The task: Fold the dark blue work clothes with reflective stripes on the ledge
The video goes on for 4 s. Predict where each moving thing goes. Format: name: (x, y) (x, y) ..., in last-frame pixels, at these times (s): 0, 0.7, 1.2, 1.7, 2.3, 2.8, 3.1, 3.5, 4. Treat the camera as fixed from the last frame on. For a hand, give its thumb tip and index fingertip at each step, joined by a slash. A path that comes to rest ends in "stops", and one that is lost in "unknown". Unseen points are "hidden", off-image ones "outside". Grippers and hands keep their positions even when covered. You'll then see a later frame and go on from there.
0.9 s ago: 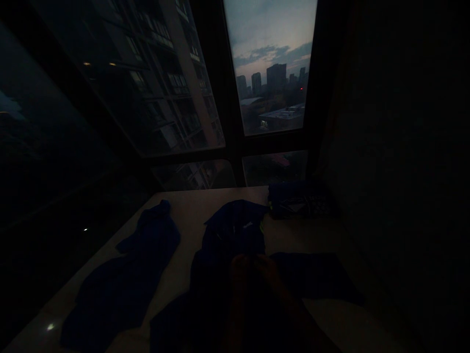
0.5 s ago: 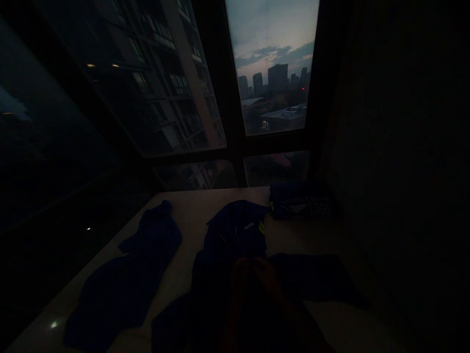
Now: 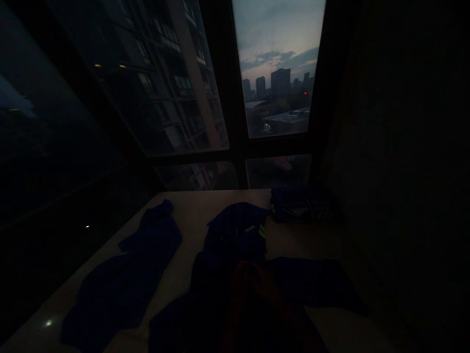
dark blue work jacket with reflective stripes: (240, 282) (241, 286) (242, 287) (241, 288) (243, 291) (251, 295) (251, 292) (248, 290) (246, 287)
left hand: (248, 267)/(250, 265) (245, 264)/(246, 267) (247, 265)/(248, 269) (248, 269)/(247, 272) (252, 275)/(249, 269) (240, 249)/(235, 248) (234, 244)/(233, 246) (230, 242)/(225, 243) (229, 237)/(227, 238)
right hand: (250, 278)/(249, 263) (251, 275)/(248, 268) (254, 267)/(250, 272) (254, 269)/(250, 273) (255, 263)/(254, 269) (258, 246)/(259, 244) (260, 242)/(259, 240) (260, 238)/(259, 238) (262, 232)/(261, 233)

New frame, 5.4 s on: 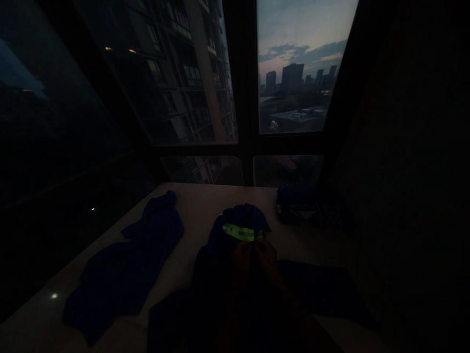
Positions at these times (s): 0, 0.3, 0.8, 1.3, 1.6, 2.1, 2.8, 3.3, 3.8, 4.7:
dark blue work jacket with reflective stripes: (242, 284) (242, 284) (241, 281) (241, 280) (241, 281) (240, 281) (241, 281) (243, 274) (244, 269) (241, 275)
left hand: (251, 246)/(250, 246) (249, 246)/(250, 244) (254, 249)/(254, 249) (251, 250)/(252, 253) (250, 251)/(252, 253) (253, 252)/(251, 256) (252, 254)/(251, 251) (244, 208)/(240, 212) unknown
right hand: (255, 244)/(253, 243) (251, 251)/(250, 241) (256, 249)/(252, 252) (255, 251)/(253, 253) (255, 251)/(253, 254) (256, 255)/(253, 256) (260, 249)/(258, 257) (262, 220)/(264, 220) (262, 221)/(265, 220) (274, 197)/(272, 201)

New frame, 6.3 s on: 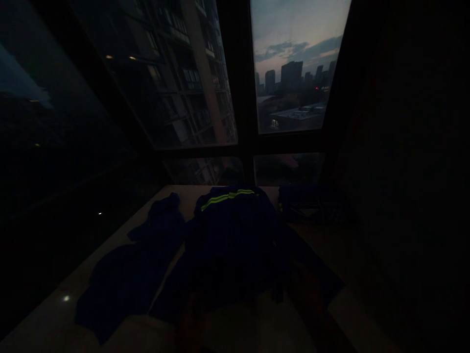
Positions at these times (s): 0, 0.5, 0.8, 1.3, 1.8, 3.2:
dark blue work jacket with reflective stripes: (236, 251) (238, 257) (239, 260) (239, 265) (240, 269) (247, 276)
left hand: (199, 299)/(200, 292) (209, 343)/(205, 320) (220, 301)/(213, 293) (182, 338)/(181, 330) (187, 317)/(184, 310) outside/(213, 349)
right hand: (291, 271)/(289, 262) (298, 296)/(299, 283) (294, 291)/(297, 276) (311, 270)/(307, 270) (305, 285)/(313, 277) (329, 281)/(326, 268)

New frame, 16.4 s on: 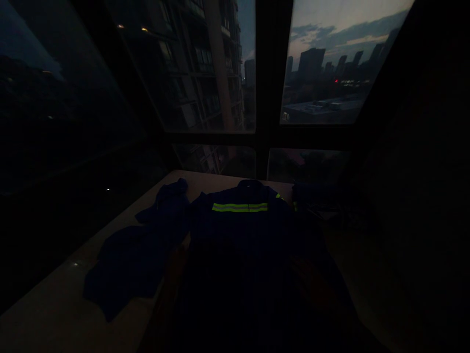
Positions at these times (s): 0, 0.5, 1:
dark blue work jacket with reflective stripes: (241, 273) (242, 269) (244, 263)

